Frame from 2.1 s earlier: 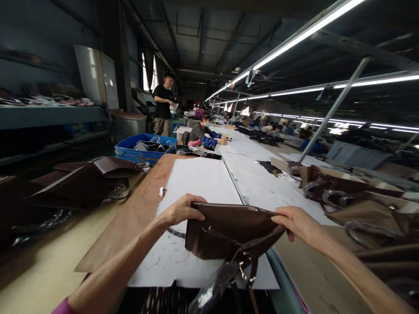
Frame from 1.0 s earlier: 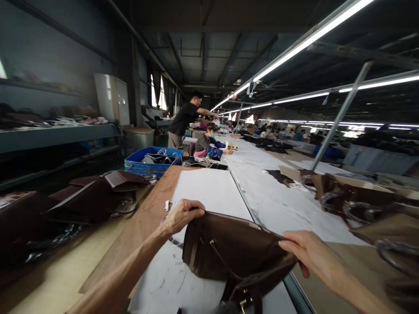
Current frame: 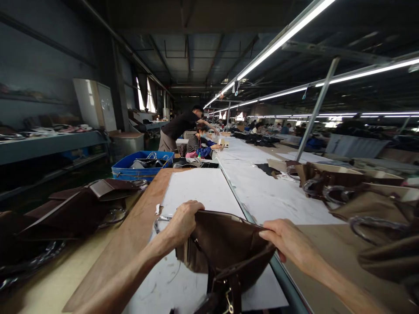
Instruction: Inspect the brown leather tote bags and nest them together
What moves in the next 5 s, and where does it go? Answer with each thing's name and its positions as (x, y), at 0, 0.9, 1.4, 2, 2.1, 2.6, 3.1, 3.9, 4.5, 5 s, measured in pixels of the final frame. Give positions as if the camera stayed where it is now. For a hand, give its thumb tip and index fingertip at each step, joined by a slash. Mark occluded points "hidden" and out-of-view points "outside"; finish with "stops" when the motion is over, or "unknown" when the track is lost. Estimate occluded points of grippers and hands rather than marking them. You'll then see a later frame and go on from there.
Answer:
brown leather tote bag: (226, 251) (224, 255) (224, 255) (225, 254) (225, 253) (225, 253) (224, 252) (223, 255) (220, 253) (217, 250)
left hand: (189, 218)/(205, 215) (206, 221)/(209, 214) (206, 217)/(215, 218) (229, 223)/(232, 212) (231, 222)/(233, 212) (232, 217)/(230, 219) (232, 214)/(234, 215) (234, 213)/(236, 214) (195, 222)/(198, 221) (194, 222)/(197, 227)
right hand: (265, 234)/(276, 246) (262, 233)/(273, 247) (264, 235)/(275, 248) (266, 234)/(273, 247) (265, 233)/(274, 247) (265, 233)/(275, 245) (255, 227)/(261, 232) (243, 216)/(243, 218) (235, 213)/(242, 220) (219, 210)/(225, 215)

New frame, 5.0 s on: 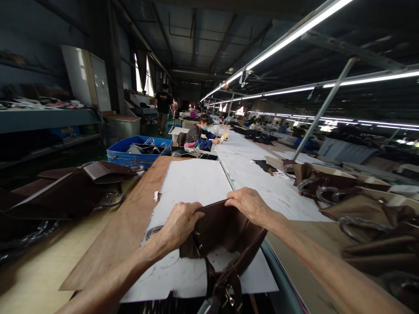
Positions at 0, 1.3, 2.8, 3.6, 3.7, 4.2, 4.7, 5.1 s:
brown leather tote bag: (224, 242) (229, 247) (237, 222) (214, 244) (214, 244) (213, 243) (210, 246) (209, 246)
left hand: (201, 213)/(203, 218) (197, 220)/(198, 228) (189, 207)/(194, 207) (179, 202)/(188, 200) (179, 202)/(192, 200) (183, 204)/(198, 206) (184, 207)/(198, 209) (184, 209)/(197, 208)
right hand: (226, 203)/(231, 209) (257, 216)/(263, 220) unknown

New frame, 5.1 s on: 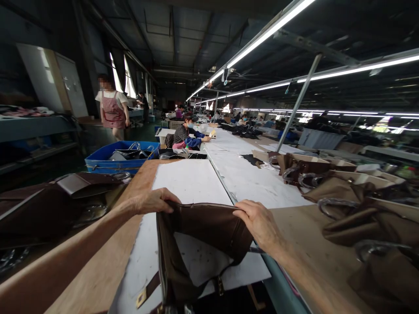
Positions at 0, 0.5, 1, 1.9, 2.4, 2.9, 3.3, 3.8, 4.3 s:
brown leather tote bag: (200, 248) (199, 245) (204, 243) (203, 242) (207, 243) (209, 245) (210, 243) (207, 239) (205, 239)
left hand: (171, 214)/(186, 211) (172, 214)/(187, 210) (173, 212)/(184, 210) (173, 211)/(182, 205) (182, 202)/(185, 203) (181, 200)/(184, 204) (181, 199)/(188, 196) (186, 198)/(191, 200) (193, 194)/(190, 201)
right hand: (236, 211)/(235, 213) (218, 205)/(224, 213) (205, 200)/(209, 207) (187, 201)/(185, 202) (190, 199)/(186, 203) (192, 199)/(188, 201) (191, 197)/(190, 202) (205, 197)/(204, 201) (199, 194)/(200, 202)

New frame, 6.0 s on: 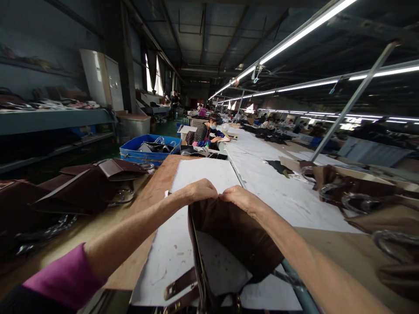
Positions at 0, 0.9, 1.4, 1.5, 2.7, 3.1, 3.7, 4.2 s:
brown leather tote bag: (231, 248) (230, 251) (232, 252) (229, 251) (237, 249) (235, 249) (252, 253) (264, 269)
right hand: (222, 199)/(229, 204) (220, 203)/(222, 203) (237, 215)/(243, 203) (239, 213)/(243, 207) (282, 231)/(294, 252) (219, 203)/(218, 197) (249, 203)/(251, 207) (284, 229)/(291, 235)

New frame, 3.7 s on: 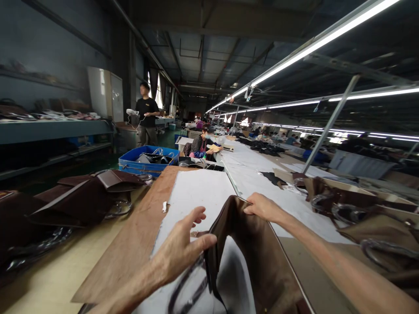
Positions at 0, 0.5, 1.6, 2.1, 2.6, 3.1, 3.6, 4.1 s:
brown leather tote bag: (249, 260) (259, 274) (239, 265) (249, 265) (251, 252) (238, 250) (232, 250) (230, 248)
left hand: (210, 225)/(205, 207) (216, 235)/(221, 230) (204, 225)/(210, 218) (207, 227)/(210, 217) (211, 216)/(215, 207) (210, 210)/(211, 209) (212, 208)/(211, 213) (211, 207)/(211, 212)
right hand: (245, 212)/(247, 216) (276, 236)/(282, 241) (263, 230)/(272, 238) (266, 230)/(277, 238) unknown

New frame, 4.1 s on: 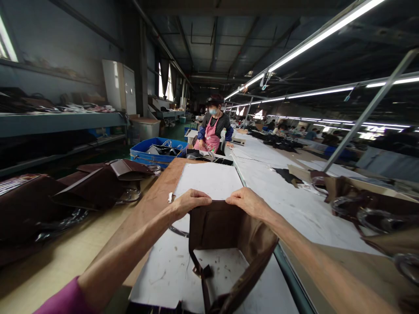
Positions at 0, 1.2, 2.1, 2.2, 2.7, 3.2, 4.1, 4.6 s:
left hand: (212, 202)/(212, 206) (210, 199)/(208, 206) (202, 205)/(202, 210) (203, 206)/(202, 211) (215, 201)/(214, 205) (237, 204)/(235, 207) (245, 206)/(245, 211) (240, 204)/(240, 209)
right hand: (227, 201)/(240, 207) (213, 198)/(217, 206) (227, 213)/(226, 197) (240, 219)/(237, 196) (249, 211)/(249, 214) (253, 211)/(255, 218) (254, 207)/(256, 217) (252, 207)/(255, 215)

